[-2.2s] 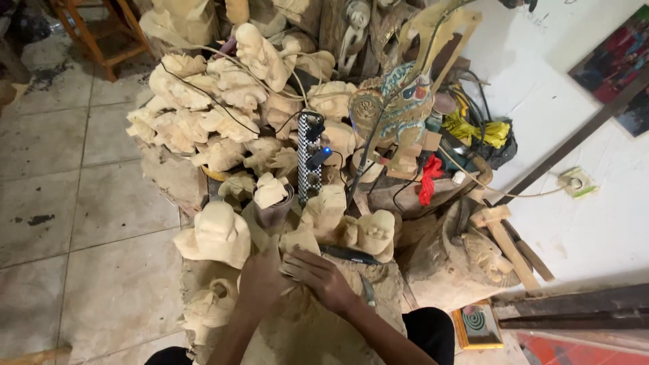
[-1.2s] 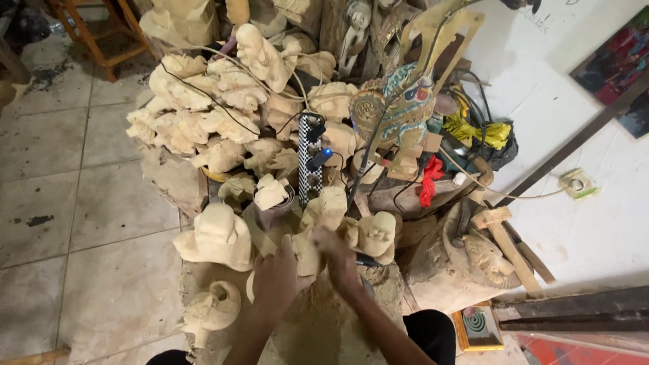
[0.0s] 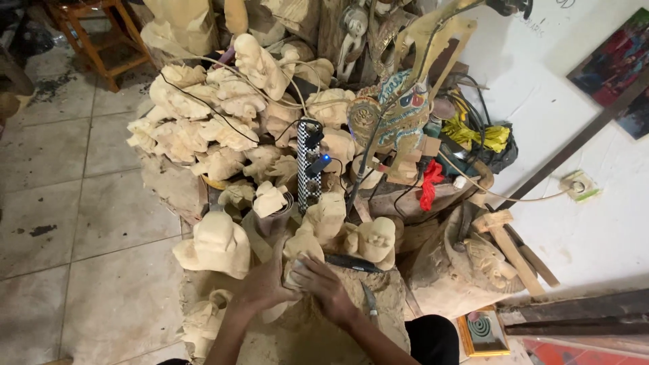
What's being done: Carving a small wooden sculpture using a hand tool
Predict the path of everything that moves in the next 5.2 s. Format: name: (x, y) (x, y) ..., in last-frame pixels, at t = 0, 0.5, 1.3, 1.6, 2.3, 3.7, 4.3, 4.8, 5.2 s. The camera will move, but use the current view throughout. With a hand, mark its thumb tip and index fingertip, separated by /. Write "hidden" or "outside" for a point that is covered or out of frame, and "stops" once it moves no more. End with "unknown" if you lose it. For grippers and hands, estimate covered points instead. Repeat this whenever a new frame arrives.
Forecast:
small piece of sandpaper: (295, 272) hidden hidden hidden hidden (303, 262) hidden hidden hidden
right hand: (305, 286)/(293, 275) (319, 275)/(302, 271) (323, 283)/(310, 285) (312, 286)/(302, 274) (335, 261)/(319, 267) (305, 277)/(299, 262) (326, 263)/(310, 251) (315, 274)/(309, 289) (323, 264)/(320, 280)

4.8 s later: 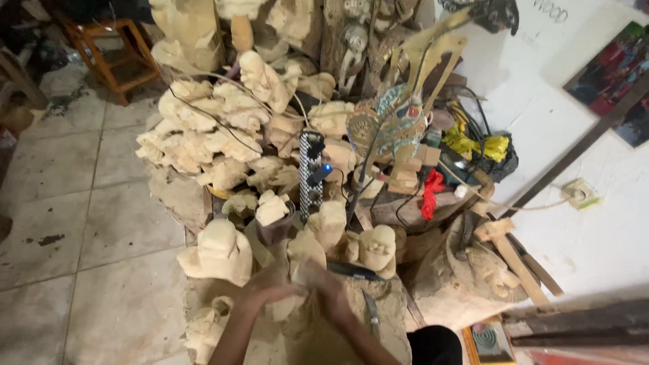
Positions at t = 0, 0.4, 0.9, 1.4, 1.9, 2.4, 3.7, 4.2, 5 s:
small piece of sandpaper: hidden hidden hidden hidden (312, 258) (308, 256) (309, 259) (317, 258) (328, 257)
left hand: (308, 293)/(287, 235) (307, 301)/(288, 234) (310, 302)/(293, 236) (310, 299)/(290, 231) (311, 298)/(288, 236) (308, 290)/(285, 230) (316, 298)/(304, 241) (309, 296)/(296, 235) (319, 287)/(289, 257)
right hand: (316, 277)/(310, 292) (324, 268)/(322, 283) (319, 249)/(310, 258) (321, 254)/(318, 269) (319, 265)/(323, 279) (326, 271)/(311, 263) (335, 281)/(308, 266) (330, 273)/(316, 280) (334, 267)/(328, 255)

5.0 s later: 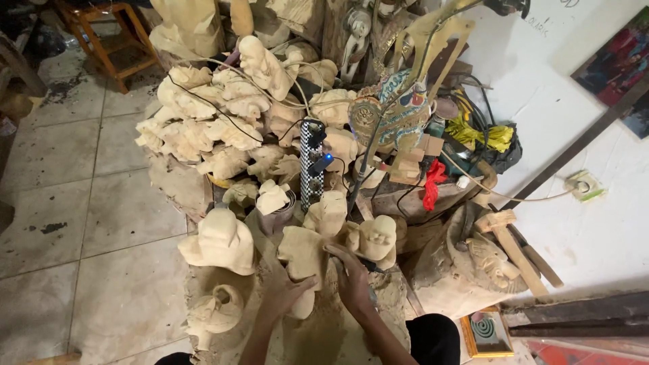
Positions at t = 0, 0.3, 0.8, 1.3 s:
small piece of sandpaper: (327, 248) (317, 260) (321, 258) (325, 250)
left hand: (318, 278)/(288, 249) (318, 291)/(273, 251) (315, 300)/(280, 245) (294, 295)/(283, 258)
right hand: (333, 259)/(327, 247) (322, 271)/(315, 262) (327, 268)/(321, 258) (331, 257)/(320, 250)

